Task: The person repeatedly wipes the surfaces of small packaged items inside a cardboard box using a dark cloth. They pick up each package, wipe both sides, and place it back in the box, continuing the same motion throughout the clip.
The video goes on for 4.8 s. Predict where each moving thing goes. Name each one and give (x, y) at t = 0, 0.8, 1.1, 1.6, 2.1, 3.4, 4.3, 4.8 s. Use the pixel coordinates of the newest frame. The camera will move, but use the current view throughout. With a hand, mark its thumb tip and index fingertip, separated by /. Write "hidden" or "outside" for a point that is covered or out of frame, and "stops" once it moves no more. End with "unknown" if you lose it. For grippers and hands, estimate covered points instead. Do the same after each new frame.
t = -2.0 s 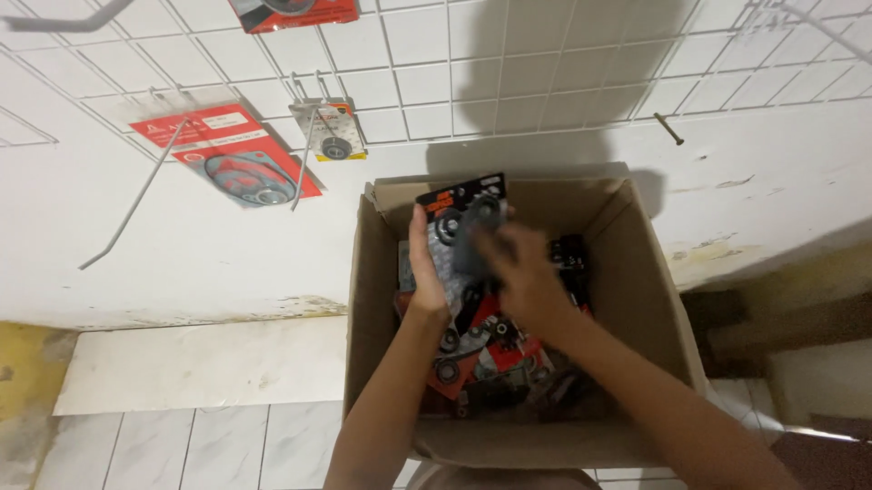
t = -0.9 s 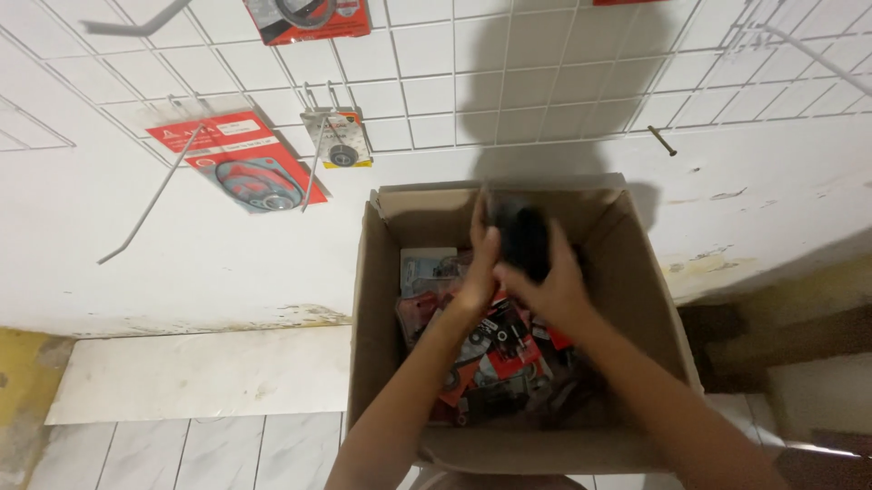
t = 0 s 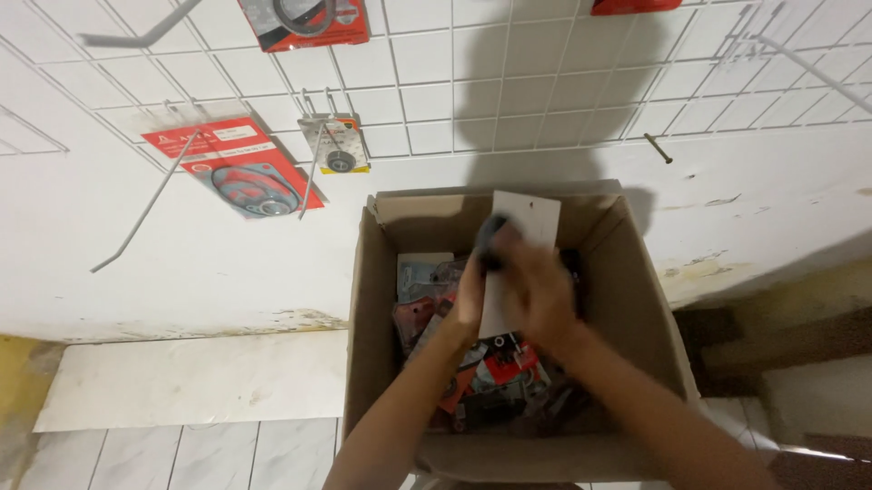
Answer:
black and orange seal kit package with white back: (519, 263) (509, 281) (509, 289) (514, 282) (496, 263) (485, 258) (474, 254) (500, 279)
dark grey cloth: (495, 242) (498, 239) (525, 214) (503, 245) (469, 299) (464, 305) (464, 280) (530, 212)
left hand: (467, 239)/(495, 242) (467, 243)/(504, 230) (453, 223)/(512, 224) (463, 245)/(514, 240) (461, 217)/(518, 205) (449, 202)/(489, 206) (418, 227)/(455, 211) (456, 212)/(477, 230)
right hand: (514, 267)/(508, 232) (520, 267)/(489, 243) (542, 239)/(518, 204) (512, 278)/(490, 246) (470, 319)/(445, 293) (476, 319)/(455, 309) (482, 300)/(465, 282) (535, 232)/(530, 212)

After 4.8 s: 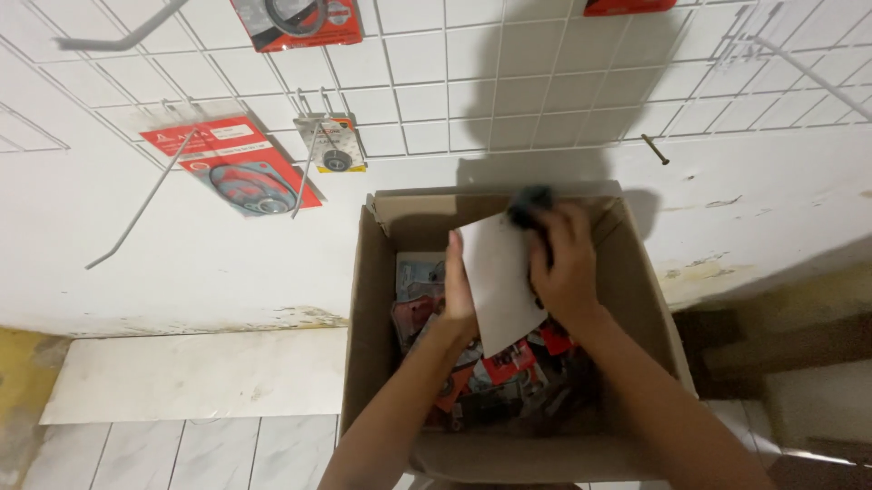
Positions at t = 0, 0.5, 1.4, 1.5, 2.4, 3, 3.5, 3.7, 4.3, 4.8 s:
black and orange seal kit package with white back: (501, 279) (508, 285) (497, 283) (495, 284) (497, 291) (487, 274) (484, 266) (492, 284) (485, 283) (496, 283)
dark grey cloth: (531, 212) (506, 234) (479, 272) (503, 236) (512, 228) (458, 330) (462, 303) (496, 220) (471, 252) (515, 225)
left hand: (457, 212)/(478, 229) (471, 211)/(480, 218) (445, 220)/(496, 219) (451, 200)/(457, 211) (465, 226)/(496, 239) (449, 209)/(506, 213) (440, 209)/(502, 206) (459, 219)/(507, 237) (427, 217)/(484, 230) (455, 226)/(511, 240)
right hand: (537, 232)/(532, 213) (516, 268)/(513, 243) (493, 291)/(486, 266) (510, 268)/(509, 238) (523, 246)/(515, 214) (456, 358)/(436, 350) (465, 325)/(439, 318) (504, 246)/(502, 218) (478, 283)/(474, 252) (510, 242)/(522, 204)

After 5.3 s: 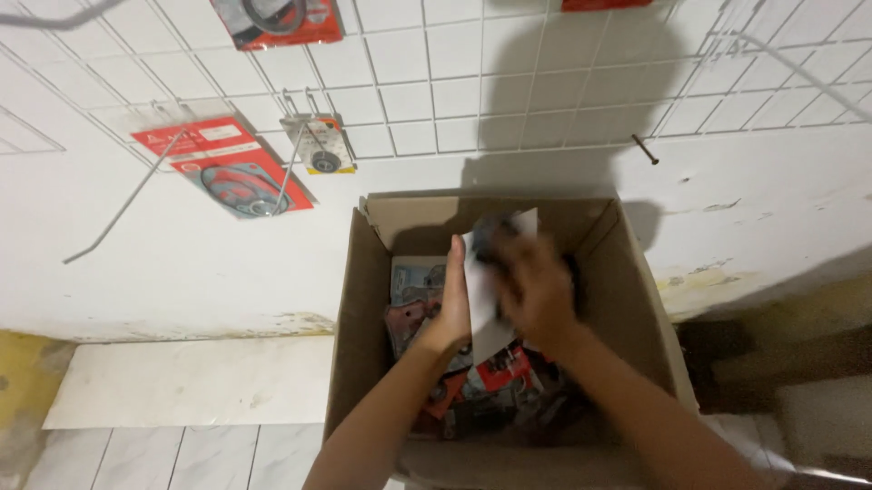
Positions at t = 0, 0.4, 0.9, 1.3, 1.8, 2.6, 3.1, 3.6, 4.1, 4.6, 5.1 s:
black and orange seal kit package with white back: (499, 286) (503, 289) (497, 275) (502, 288) (504, 281) (503, 285) (489, 275) (489, 281) (483, 287) (450, 255) (444, 238)
dark grey cloth: (495, 244) (481, 266) (466, 309) (468, 296) (468, 304) (465, 296) (467, 312) (460, 326) (483, 276) (497, 244) (483, 262)
left hand: (454, 243)/(508, 234) (446, 242)/(483, 240) (457, 237)/(459, 280) (447, 234)/(491, 259) (452, 242)/(507, 259) (443, 232)/(498, 234) (450, 228)/(507, 229) (454, 225)/(517, 218) (450, 229)/(498, 224) (369, 245)/(424, 210) (405, 199)/(434, 193)
right hand: (488, 273)/(499, 243) (490, 290)/(484, 263) (477, 305)/(450, 303) (483, 310)/(465, 283) (476, 320)/(452, 301) (476, 307)/(466, 282) (477, 332)/(453, 310) (458, 337)/(450, 333) (481, 300)/(479, 289) (488, 276)/(493, 255) (463, 304)/(482, 238)

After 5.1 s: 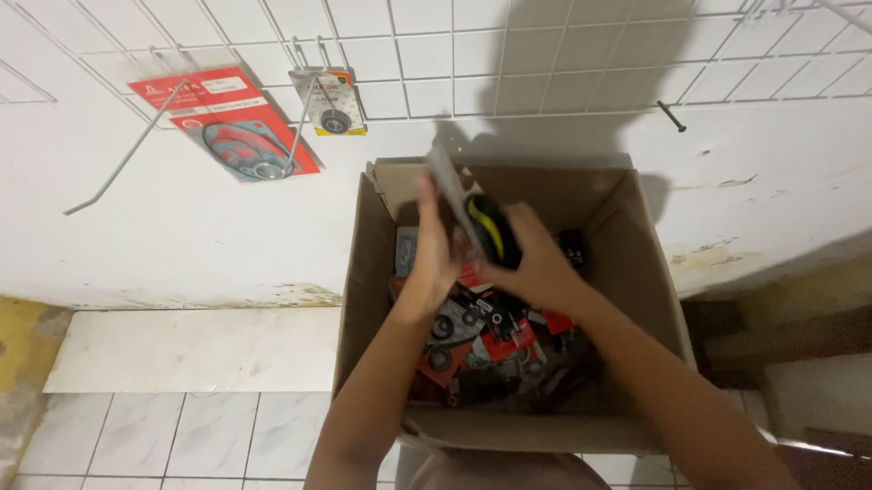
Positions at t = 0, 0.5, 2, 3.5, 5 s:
black and orange seal kit package with white back: (455, 204) (456, 175) (508, 218) (493, 219) (477, 202)
dark grey cloth: (492, 231) (558, 168) (499, 193) (518, 192) (479, 240)
left hand: (418, 160)/(444, 158) (441, 183)/(449, 181) (485, 228)/(484, 190) (473, 227)/(478, 183) (431, 177)/(466, 191)
right hand: (471, 274)/(492, 207) (544, 180)/(571, 149) (513, 215)/(504, 184) (529, 202)/(509, 184) (477, 280)/(460, 246)

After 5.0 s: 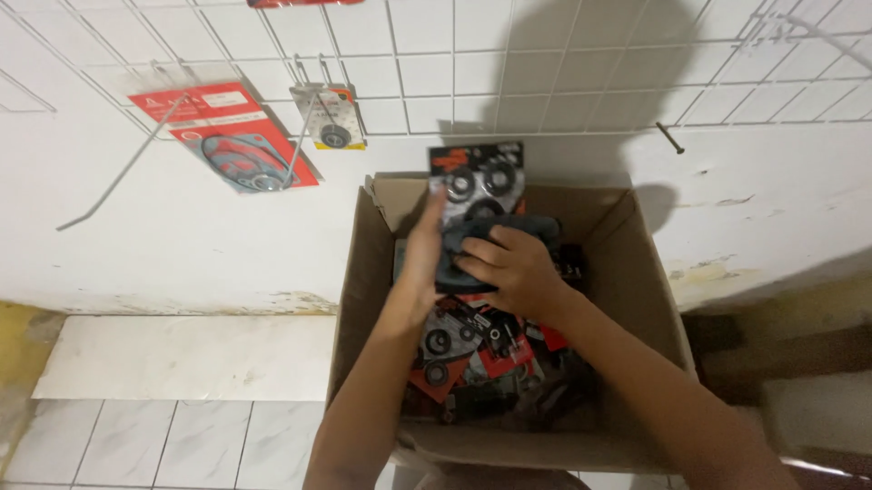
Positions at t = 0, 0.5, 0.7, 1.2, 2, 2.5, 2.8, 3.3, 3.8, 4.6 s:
black and orange seal kit package with white back: (478, 211) (453, 192) (471, 198) (445, 192) (463, 202) (492, 216) (487, 213) (529, 240) stops
dark grey cloth: (480, 249) (490, 233) (486, 245) (480, 254) (510, 227) (526, 216) (537, 204) (508, 225) (503, 219) (493, 229)
left hand: (432, 185)/(467, 199) (419, 183)/(452, 183) (445, 187)/(467, 190) (394, 185)/(438, 183) (450, 182)/(460, 197) (477, 205)/(487, 210) (467, 200)/(482, 207) (530, 253)/(532, 237) (520, 258)/(527, 235) (516, 260)/(523, 240)
right hand: (477, 289)/(460, 254) (486, 251)/(483, 231) (478, 254)/(465, 233) (485, 277)/(479, 254) (513, 236)/(505, 221) (527, 213)/(519, 199) (535, 206)/(531, 191) (516, 227)/(508, 210) (496, 232)/(489, 214) (482, 248)/(473, 229)

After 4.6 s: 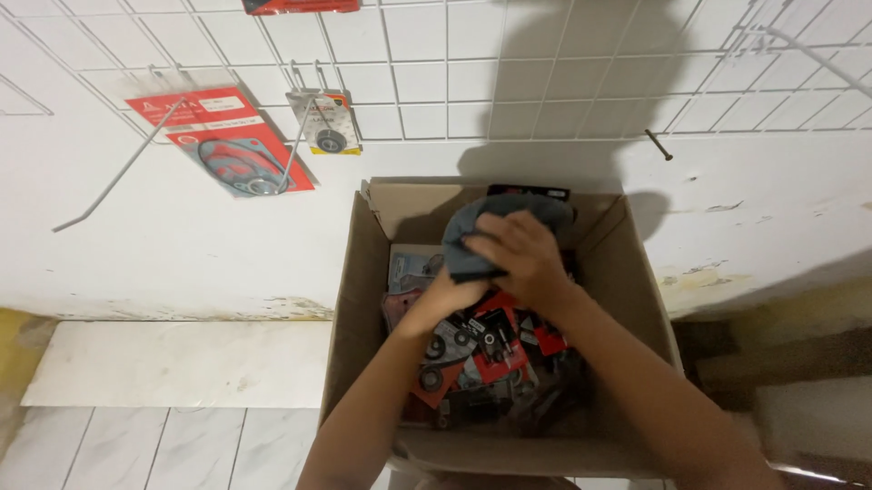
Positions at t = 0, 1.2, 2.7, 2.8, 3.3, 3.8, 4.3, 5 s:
black and orange seal kit package with white back: (522, 249) (516, 245) (492, 233) (500, 236) (486, 240) (477, 222) (470, 218) (451, 208)
dark grey cloth: (488, 233) (509, 212) (508, 201) (517, 202) (497, 221) (486, 242) (475, 256) (453, 286)
left hand: (511, 264)/(518, 245) (505, 260)/(512, 238) (485, 255)/(494, 228) (494, 254)/(503, 227) (462, 214)/(482, 209) (447, 192)/(464, 191) (438, 191)/(447, 192) (419, 182)/(419, 193)
right hand: (477, 252)/(468, 233) (517, 227)/(506, 203) (510, 220)/(504, 200) (515, 214)/(510, 199) (502, 234)/(497, 216) (469, 273)/(465, 251) (472, 263)/(469, 249) (459, 294)/(462, 274)

